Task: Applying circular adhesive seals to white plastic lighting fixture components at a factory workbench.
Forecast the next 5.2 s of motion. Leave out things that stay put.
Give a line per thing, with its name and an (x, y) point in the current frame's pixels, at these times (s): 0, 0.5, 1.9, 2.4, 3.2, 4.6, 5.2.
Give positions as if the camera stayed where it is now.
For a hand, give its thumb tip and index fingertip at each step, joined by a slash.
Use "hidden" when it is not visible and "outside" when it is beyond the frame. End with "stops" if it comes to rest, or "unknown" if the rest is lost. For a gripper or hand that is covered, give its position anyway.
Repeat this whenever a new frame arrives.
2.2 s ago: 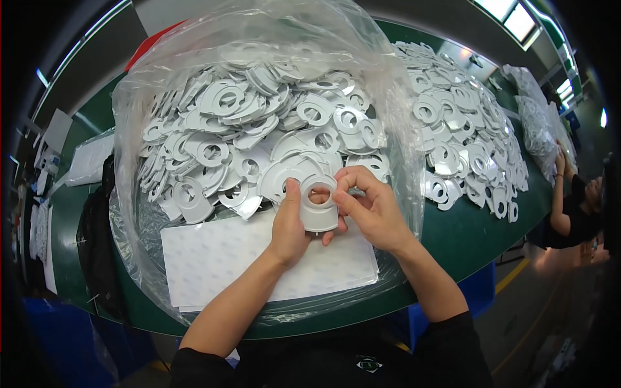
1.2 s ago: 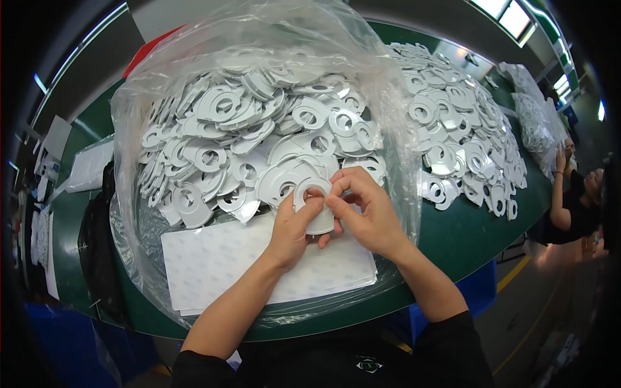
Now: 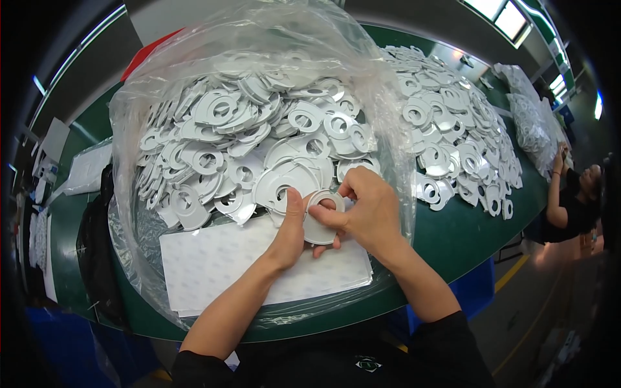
white plastic fixture plate: hidden hidden (279, 164) (268, 164) (302, 213) (306, 204) (304, 208)
left hand: (283, 184)/(337, 208) (281, 180)/(334, 208) (284, 186)/(266, 150) (271, 182)/(258, 179) (283, 189)/(312, 197) (280, 182)/(312, 189) (278, 181)/(316, 191)
right hand: (321, 210)/(349, 197) (335, 200)/(344, 199) (335, 275)/(329, 260) (329, 275)/(317, 258) (323, 271)/(330, 265) (323, 189)/(323, 190) (317, 195)/(318, 198)

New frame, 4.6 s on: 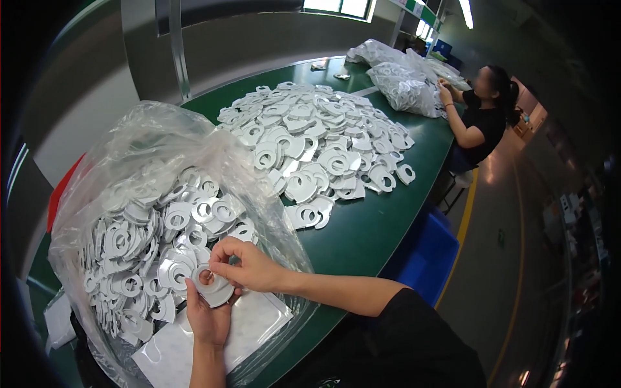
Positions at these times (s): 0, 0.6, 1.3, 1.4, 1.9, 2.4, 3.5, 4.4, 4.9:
white plastic fixture plate: (212, 284) (213, 288) (218, 283) (218, 283) (218, 285) (216, 285) (222, 284) (224, 288) hidden
clear adhesive ring seal: (206, 275) (206, 280) (211, 276) (210, 276) (210, 277) (210, 279) (217, 276) (220, 280) hidden
left hand: (184, 277)/(209, 271) (183, 278)/(214, 270) (189, 276)/(227, 268) (189, 275)/(226, 269) (188, 276)/(226, 268) (184, 277)/(225, 269) (220, 277)/(225, 263) (179, 279)/(221, 259) (191, 288)/(189, 260)
right hand: (213, 269)/(215, 268) (212, 275)/(216, 276) (219, 269)/(220, 269) (217, 268)/(218, 268) (216, 270)/(218, 271) (217, 271)/(219, 271) (222, 266)/(225, 267) (228, 273)/(233, 267) (253, 194)/(250, 188)

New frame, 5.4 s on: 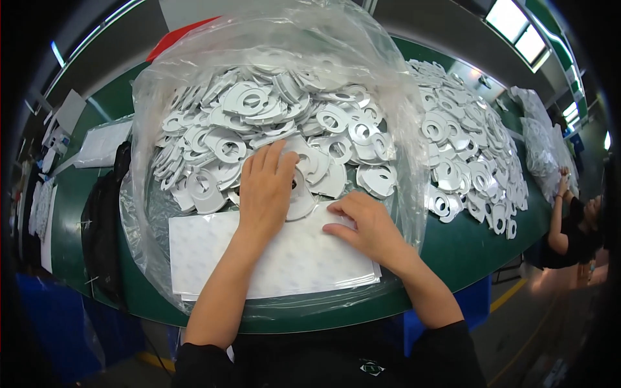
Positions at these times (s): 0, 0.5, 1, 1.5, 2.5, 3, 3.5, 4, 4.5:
white plastic fixture plate: (296, 196) (311, 193) (302, 177) (313, 180) (332, 204) (332, 204) (332, 204) (330, 205) (336, 209)
left hand: (290, 172)/(294, 156) (292, 172)/(313, 183) (270, 165)/(301, 163) (282, 163)/(323, 163) (306, 177)/(349, 197) (307, 178)/(347, 197) (318, 180)/(346, 196) (334, 197)/(341, 196) (342, 200)/(353, 202)
right hand: (329, 231)/(334, 213) (329, 231)/(337, 211) (333, 231)/(340, 209) (332, 291)/(333, 280) (348, 193)/(347, 197) (347, 193)/(346, 197) (346, 194)/(345, 198) (345, 194)/(351, 188) (353, 194)/(350, 190)

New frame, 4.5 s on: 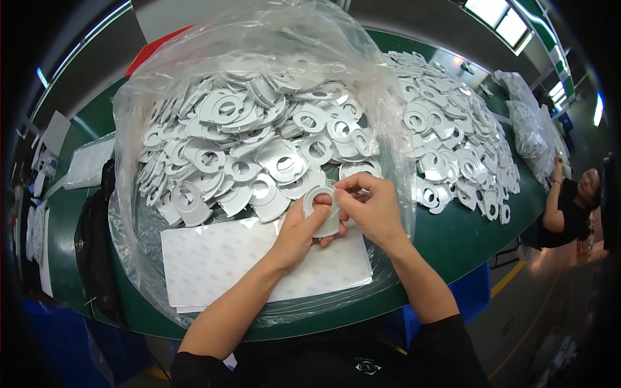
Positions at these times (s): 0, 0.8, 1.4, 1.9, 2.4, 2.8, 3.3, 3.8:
white plastic fixture plate: (267, 198) (267, 198) (274, 188) (280, 178) (298, 188) (299, 197) (305, 196) (311, 201)
left hand: (326, 202)/(338, 203) (288, 179)/(338, 208) (295, 211)/(279, 198) (298, 198)/(283, 181) (271, 175)/(298, 176) (278, 185)/(294, 194) (269, 177)/(307, 188) (283, 177)/(323, 191)
right hand: (336, 195)/(334, 190) (339, 206)/(347, 198) (403, 148)/(398, 137) (307, 267)/(301, 238) (319, 269)/(310, 244) (317, 269)/(315, 244) (334, 272)/(339, 261) (327, 192)/(328, 194)

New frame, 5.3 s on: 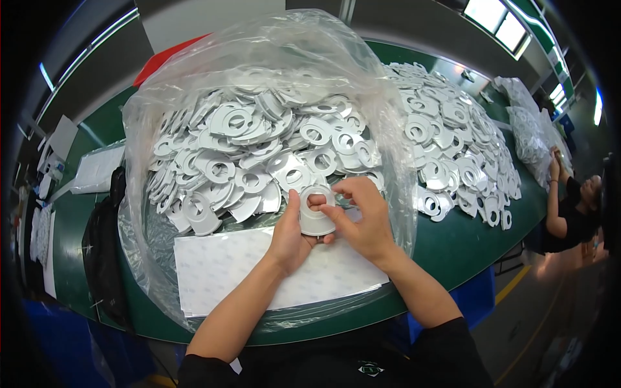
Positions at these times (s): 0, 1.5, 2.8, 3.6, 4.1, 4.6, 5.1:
white plastic fixture plate: (290, 173) (290, 173) (289, 169) (311, 201) (311, 206) (315, 211) (313, 211)
clear adhesive ring seal: hidden hidden hidden hidden hidden (326, 193) (315, 201)
left hand: (287, 189)/(323, 202) (290, 186)/(332, 213) (297, 193)/(292, 183) (285, 184)/(318, 192) (286, 183)/(324, 192) (284, 185)/(327, 201) (281, 185)/(330, 200)
right hand: (331, 204)/(338, 193) (337, 212)/(345, 210) (329, 285)/(323, 269) (331, 290)/(324, 282) (334, 251)/(335, 238) (349, 193)/(352, 175) (333, 202)/(337, 187)

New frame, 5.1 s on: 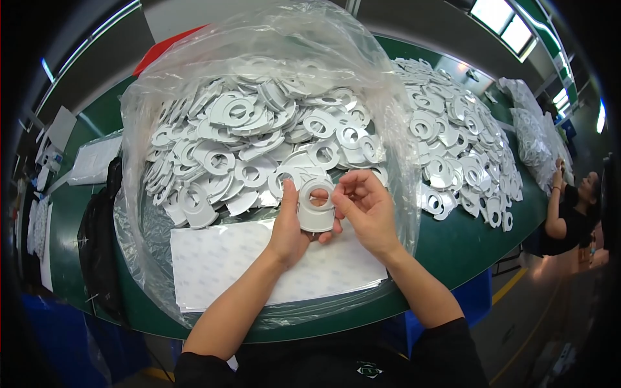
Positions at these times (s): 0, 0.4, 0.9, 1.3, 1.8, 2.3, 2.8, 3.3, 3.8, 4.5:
white plastic fixture plate: (316, 206) (317, 206) (316, 206) (316, 206) (316, 206) (317, 206) (321, 209) (328, 217) (325, 215) (322, 213)
clear adhesive ring seal: (318, 195) (319, 196) (318, 197) (318, 197) (317, 197) (317, 196) (322, 199) (331, 207) (328, 206) (326, 205)
right hand: (336, 197)/(340, 182) (336, 197)/(340, 186) (336, 197)/(340, 188) (335, 197)/(340, 189) (334, 199)/(339, 192) (343, 205)/(339, 191) (341, 197)/(335, 190) (336, 199)/(349, 206) (334, 214)/(351, 206) (345, 192)/(337, 195)

